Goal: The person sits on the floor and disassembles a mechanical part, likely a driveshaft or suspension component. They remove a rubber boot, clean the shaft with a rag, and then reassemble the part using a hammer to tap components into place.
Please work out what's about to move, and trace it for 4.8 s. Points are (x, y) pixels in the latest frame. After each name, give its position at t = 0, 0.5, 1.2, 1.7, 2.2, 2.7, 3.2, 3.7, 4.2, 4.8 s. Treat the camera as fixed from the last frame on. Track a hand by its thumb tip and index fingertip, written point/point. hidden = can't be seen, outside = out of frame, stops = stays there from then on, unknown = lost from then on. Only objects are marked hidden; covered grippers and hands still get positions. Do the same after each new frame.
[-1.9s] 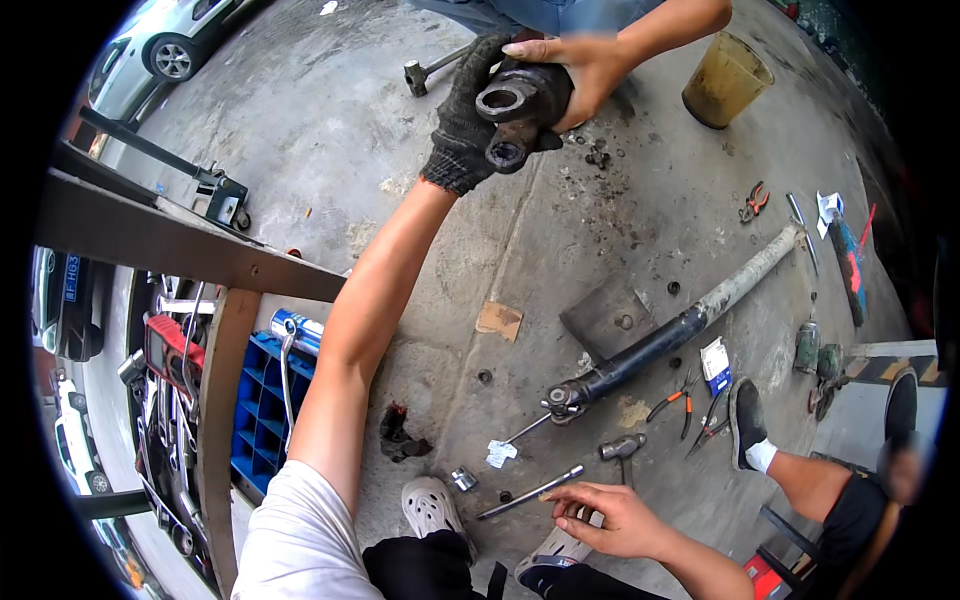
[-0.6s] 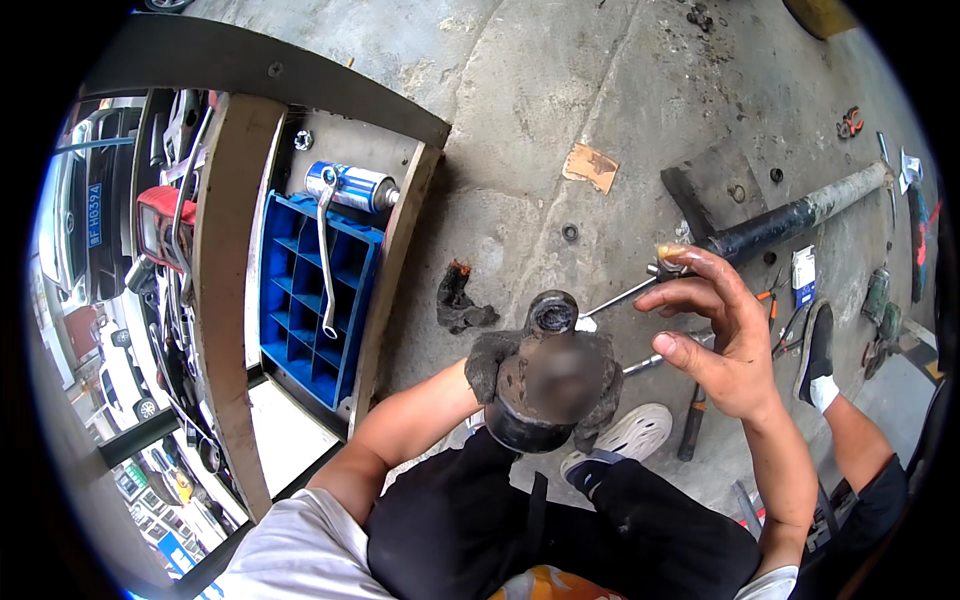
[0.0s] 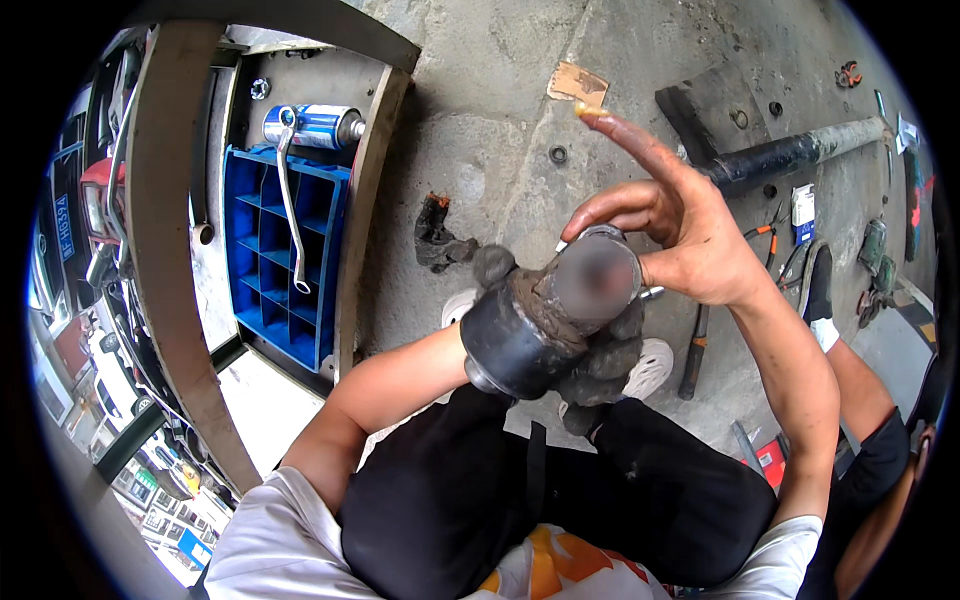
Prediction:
black metal driveshaft slip yoke: (543, 315) (568, 285) (554, 231) (574, 229) (592, 225) (595, 226) (600, 227) (593, 230) (552, 235) (587, 239)
left hand: (611, 341)/(626, 308) (518, 266)/(561, 242) (531, 195)/(579, 213) (533, 200)/(574, 197) (562, 198)/(598, 198) (564, 198)/(601, 198) (571, 190)/(603, 204) (582, 200)/(619, 229) (555, 201)/(578, 215) (579, 215)/(595, 223)
right hand: (607, 294)/(586, 118) (655, 243)/(653, 151) (705, 212)/(654, 191) (686, 221)/(640, 202) (664, 241)/(640, 212) (657, 246)/(663, 216) (648, 273)/(669, 240) (657, 277)/(677, 252) (705, 261)/(666, 231) (700, 257)/(657, 240)

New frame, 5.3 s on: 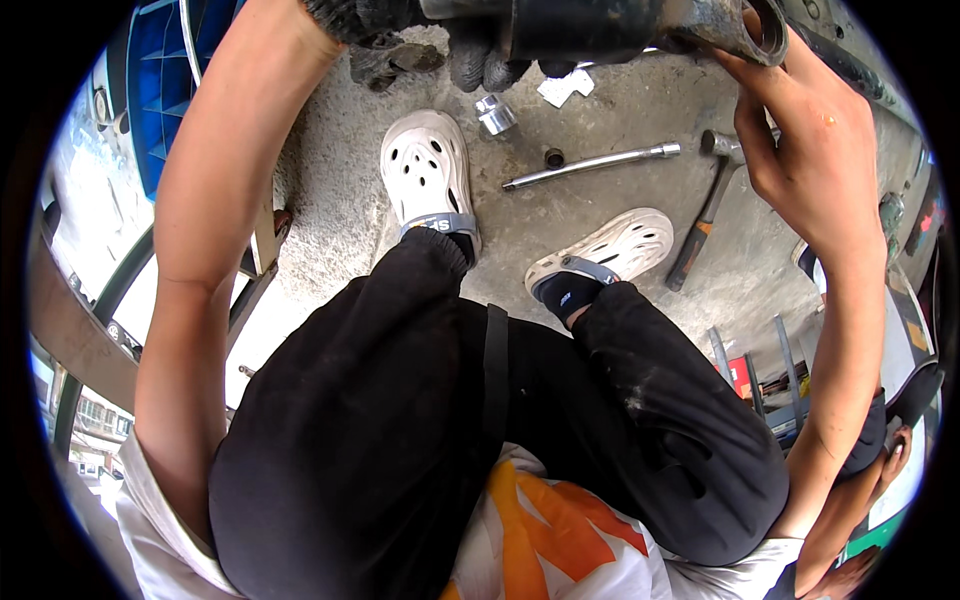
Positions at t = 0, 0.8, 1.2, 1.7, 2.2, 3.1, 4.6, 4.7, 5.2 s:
black metal driveshaft slip yoke: (627, 24) (585, 16) (596, 22) (575, 14) (559, 47) (648, 58) (619, 28) (628, 33) (612, 27)
left hand: outside outside outside outside outside/(612, 20) (561, 13)/(607, 51) (537, 28)/(586, 55) stops
right hand: (763, 97)/(734, 56) (775, 114)/(752, 32) (735, 110)/outside (765, 105)/(746, 24) (809, 210)/(745, 131) (762, 211)/(683, 151) (742, 188)/(675, 113) (742, 191)/(677, 118) (725, 188)/(692, 117)

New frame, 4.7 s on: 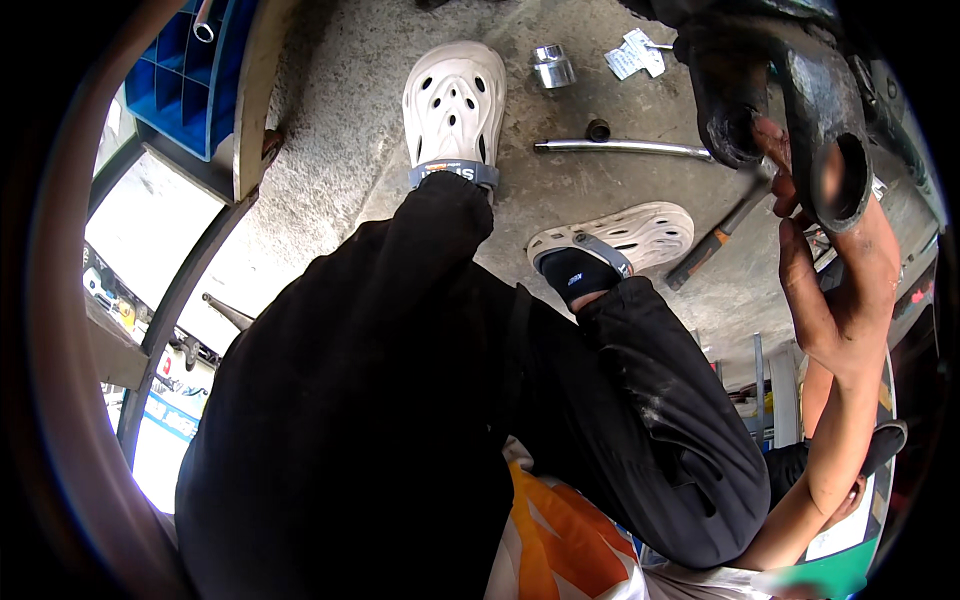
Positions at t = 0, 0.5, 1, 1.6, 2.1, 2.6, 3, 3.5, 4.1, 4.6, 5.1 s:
black metal driveshaft slip yoke: (762, 42) (746, 28) (745, 27) (739, 28) (732, 14) (620, 81) outside hidden hidden hidden outside
left hand: (702, 3)/(699, 44) (698, 5)/(691, 37) (701, 2)/(692, 32) (707, 9)/(691, 29) outside/(699, 15) outside unknown
right hand: (806, 224)/(782, 141) (791, 216)/(793, 145) (810, 201)/(773, 129) (803, 197)/(797, 138) (817, 171)/(830, 98) (815, 174)/(808, 80) (716, 155)/(684, 87) (637, 31)/outside (685, 86)/outside (665, 24)/outside (829, 175)/(824, 122)

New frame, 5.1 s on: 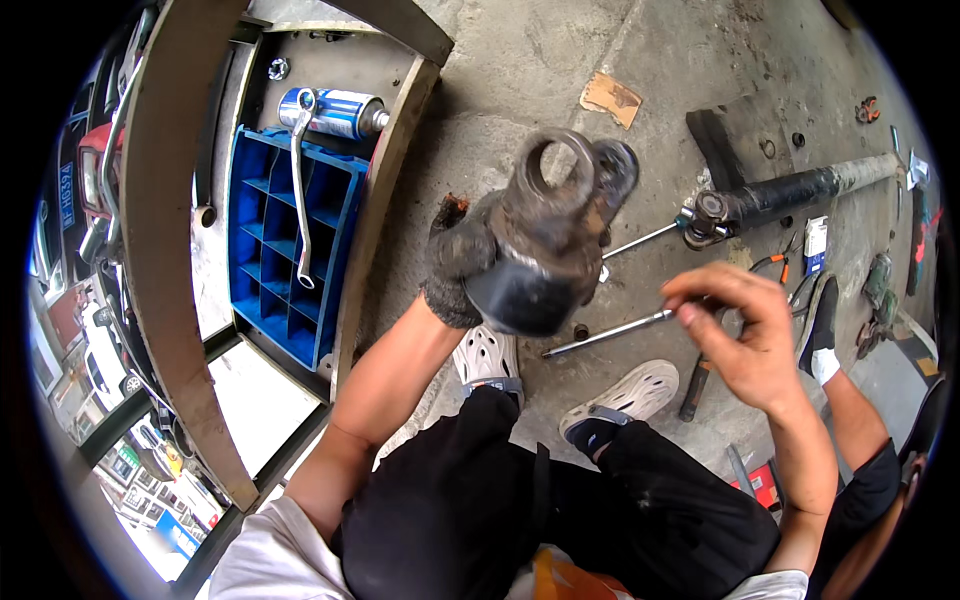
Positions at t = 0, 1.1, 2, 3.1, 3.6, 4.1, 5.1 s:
black metal driveshaft slip yoke: (547, 247) (669, 286) (646, 297) (655, 307) (626, 310) (648, 306) (626, 309)
left hand: (474, 237)/(570, 191) (650, 392)/(665, 236) (618, 391)/(642, 237) (618, 388)/(647, 250) (563, 322)/(592, 244) (609, 379)/(641, 249) (580, 326)/(621, 251)
right hand: (683, 323)/(662, 299) (758, 321)/(762, 210) (721, 341)/(695, 215) (740, 324)/(694, 232) (770, 305)/(745, 248) (722, 296)/(703, 226) (792, 291)/(777, 259)

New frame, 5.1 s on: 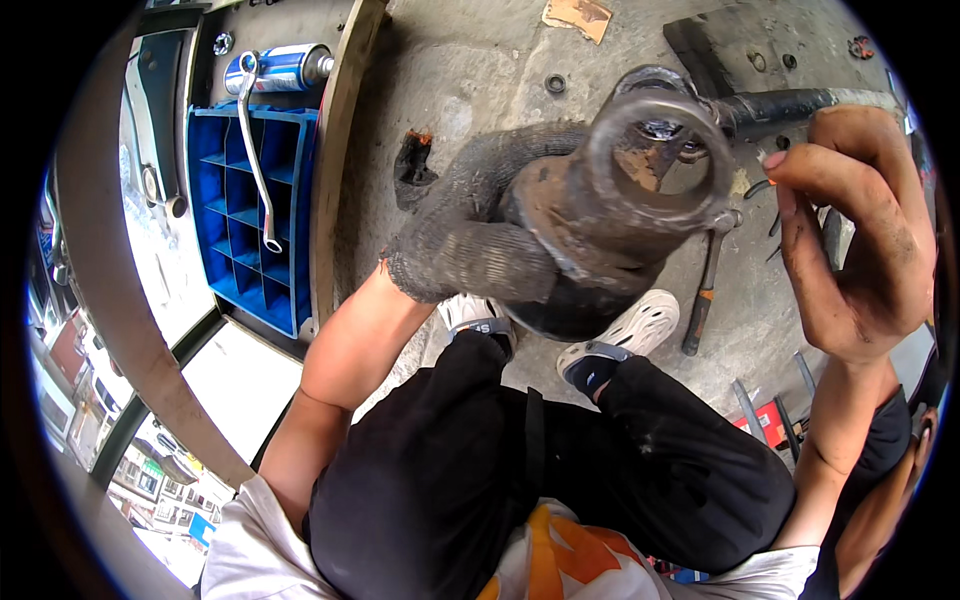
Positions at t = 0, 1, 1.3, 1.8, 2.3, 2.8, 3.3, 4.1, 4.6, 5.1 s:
black metal driveshaft slip yoke: (603, 225) (614, 233) (617, 235) (565, 197) (609, 218) (647, 234) hidden hidden hidden (664, 246)
left hand: (550, 248)/(591, 162) (576, 321)/(613, 172) (595, 322)/(620, 184) (475, 153)/(550, 132) (573, 318)/(626, 161) (634, 337)/(659, 156) unknown
right hand: (799, 192)/(779, 148) (751, 241)/(709, 163) (748, 238)/(700, 150) (815, 214)/(789, 142) (758, 286)/(729, 186) (741, 276)/(708, 171) (752, 232)/(729, 163) (745, 229)/(713, 150) (759, 269)/(745, 186) (742, 256)/(712, 167)

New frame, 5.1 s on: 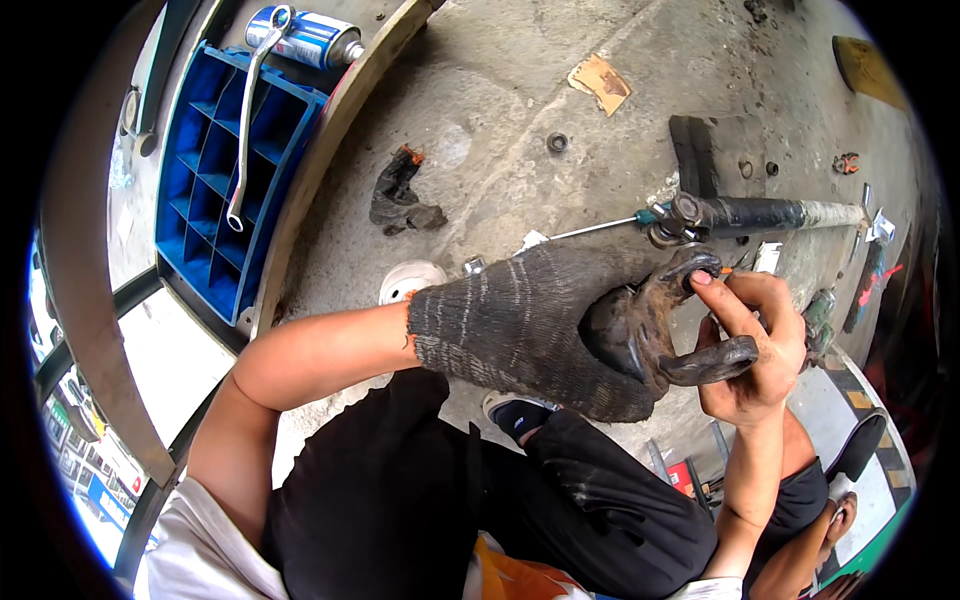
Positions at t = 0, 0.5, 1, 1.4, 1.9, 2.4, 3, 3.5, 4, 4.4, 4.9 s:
black metal driveshaft slip yoke: (645, 330) (584, 322) (560, 322) (539, 292) (654, 215) (636, 168) (658, 223) (670, 240) (667, 239) (667, 236) (666, 223)
left hand: (620, 422)/(677, 261) (573, 357)/(626, 279) (528, 344)/(586, 272) (558, 239)/(592, 240) (663, 43)/(652, 145) (629, 32)/(662, 36) (685, 78)/(717, 94) (717, 111)/(739, 132) (710, 150)/(748, 131) (698, 197)/(748, 139) (704, 127)/(744, 123)
right hand: (700, 346)/(700, 272) (737, 340)/(732, 301) (746, 351)/(746, 302) (676, 414)/(725, 264) (676, 285)/(813, 155) (771, 295)/(794, 242) (647, 346)/(599, 296) (646, 340)/(596, 289) (648, 331)/(591, 284) (644, 326)/(587, 280) (653, 347)/(622, 304)

